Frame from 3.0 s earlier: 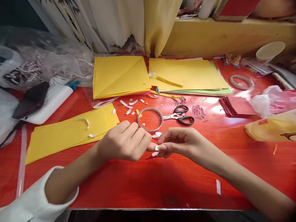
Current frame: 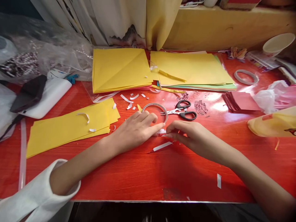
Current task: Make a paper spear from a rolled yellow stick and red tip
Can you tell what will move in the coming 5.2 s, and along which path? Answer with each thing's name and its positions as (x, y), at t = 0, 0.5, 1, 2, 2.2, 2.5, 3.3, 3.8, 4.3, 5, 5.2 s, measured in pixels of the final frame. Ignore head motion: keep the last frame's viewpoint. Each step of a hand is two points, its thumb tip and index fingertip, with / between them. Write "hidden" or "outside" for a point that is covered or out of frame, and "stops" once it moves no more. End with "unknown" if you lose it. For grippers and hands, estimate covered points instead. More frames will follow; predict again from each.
left hand: (155, 132)/(164, 125) (152, 129)/(162, 121) (160, 130)/(162, 130) (160, 129)/(161, 133) (159, 129)/(160, 133) (160, 129)/(161, 132) (160, 128)/(161, 133) (161, 131)/(161, 133) (160, 132)/(160, 130) (164, 130)/(160, 137) (154, 112)/(150, 124)
right hand: (170, 133)/(170, 136) (168, 134)/(171, 138) (169, 131)/(167, 133) (165, 133)/(163, 134) (164, 132)/(162, 134) (164, 131)/(163, 134) (164, 131)/(162, 134) (163, 131)/(162, 134) (165, 126)/(171, 122) (166, 126)/(175, 137) (168, 122)/(175, 134)

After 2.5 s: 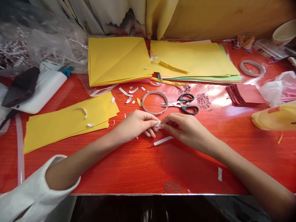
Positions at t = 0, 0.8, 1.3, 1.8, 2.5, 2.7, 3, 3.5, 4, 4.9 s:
folded red paper tip with white tape: (159, 125) (159, 125) (159, 124) (161, 123) (164, 124) (165, 121) (170, 119) (168, 119) (167, 119) (169, 117)
small piece of white tape: (159, 125) (159, 125) (159, 125) (160, 124) (162, 125) (164, 123) hidden hidden hidden hidden
left hand: (160, 123)/(161, 127) (160, 122)/(162, 127) (162, 125)/(162, 127) (161, 126)/(161, 125) (166, 124)/(161, 132) (154, 105)/(151, 117) (151, 109)/(154, 105) (149, 111)/(153, 111) (149, 106)/(147, 110) (158, 114)/(161, 110)
right hand: (165, 126)/(163, 129) (165, 125)/(163, 128) (164, 125)/(163, 128) (166, 120)/(172, 115) (167, 120)/(176, 131) (170, 116)/(176, 128) (171, 115)/(184, 131) (170, 120)/(183, 135) (170, 119)/(181, 136) (172, 115)/(180, 135)

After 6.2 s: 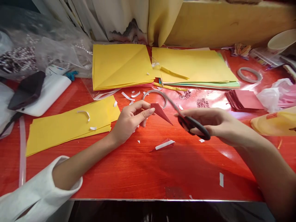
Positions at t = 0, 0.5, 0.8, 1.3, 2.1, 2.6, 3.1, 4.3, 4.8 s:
black-handled scissors: (187, 121) (195, 124) (185, 122) (186, 128) (190, 121) (188, 125) (181, 136) (178, 137) (177, 136)
folded red paper tip with white tape: (160, 113) (159, 109) (159, 108) (159, 109) (166, 117) (164, 123) (162, 119) stops
left hand: (155, 110)/(152, 115) (150, 107)/(150, 111) (150, 108)/(150, 111) (151, 108)/(151, 112) (164, 119)/(161, 123) (163, 116)/(162, 120) (158, 112)/(155, 111) (158, 114)/(158, 110) (158, 114)/(159, 110)
right hand: (191, 130)/(178, 117) (224, 140)/(173, 111) (179, 133)/(169, 119) (181, 142)/(169, 127) (173, 132)/(179, 122) (175, 135)/(174, 126) (169, 151)/(172, 142) (167, 151)/(171, 146) (168, 152)/(171, 147)

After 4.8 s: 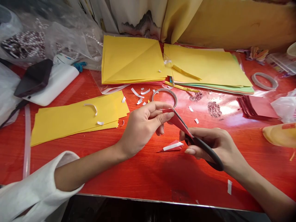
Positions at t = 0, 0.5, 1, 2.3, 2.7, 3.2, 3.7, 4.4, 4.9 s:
black-handled scissors: (194, 139) (198, 138) (206, 132) (194, 136) (195, 138) (193, 136) (193, 137) (200, 125) (191, 121)
folded red paper tip with white tape: (176, 121) (176, 120) (174, 123) (166, 118) (167, 120) (166, 120) (166, 121) (166, 121) (180, 117)
left hand: (174, 113)/(174, 109) (176, 113)/(175, 107) (176, 115)/(175, 111) (171, 111)/(169, 103) (171, 111)/(169, 105) (170, 110)/(167, 105) (170, 111)/(167, 105) (170, 111)/(175, 110) (176, 124)/(180, 125)
right hand: (182, 155)/(184, 149) (191, 145)/(190, 148) (204, 142)/(186, 127) (183, 150)/(185, 144) (182, 146)/(185, 147) (177, 146)/(187, 148) (177, 145)/(193, 149) (187, 128)/(190, 122) (193, 129)/(190, 119)

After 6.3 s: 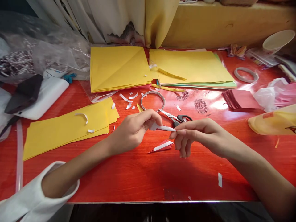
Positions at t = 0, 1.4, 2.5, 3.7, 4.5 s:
folded red paper tip with white tape: (162, 128) (157, 121) hidden hidden hidden
left hand: (151, 123)/(160, 126) (162, 137)/(170, 131) (167, 136)/(170, 136) stops
right hand: (178, 131)/(173, 142) (174, 139)/(170, 146) (173, 142)/(172, 152) (173, 142)/(172, 153) (173, 142)/(168, 150)

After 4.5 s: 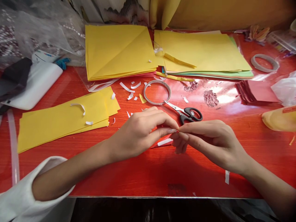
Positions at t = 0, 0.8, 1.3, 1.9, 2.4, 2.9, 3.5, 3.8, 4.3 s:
folded red paper tip with white tape: hidden (165, 120) (182, 127) (179, 114) (177, 118) (175, 119) (170, 114) (170, 119) (171, 123)
small piece of white tape: hidden hidden (170, 133) (177, 122) (178, 125) (177, 125) (177, 124) (175, 127) (175, 128)
left hand: (173, 131)/(178, 130) (159, 100)/(163, 101) (173, 130)/(174, 123) (172, 121)/(171, 117) (166, 136)/(176, 131) (167, 137)/(175, 133) (170, 133)/(177, 127) (169, 131)/(180, 123) (169, 132)/(180, 122)
right hand: (181, 137)/(175, 146) (187, 127)/(182, 136) (200, 121)/(212, 139) (183, 127)/(183, 136) (182, 126)/(188, 138) (182, 125)/(188, 138) (179, 127)/(174, 135) (176, 131)/(170, 137) (177, 135)/(172, 137)

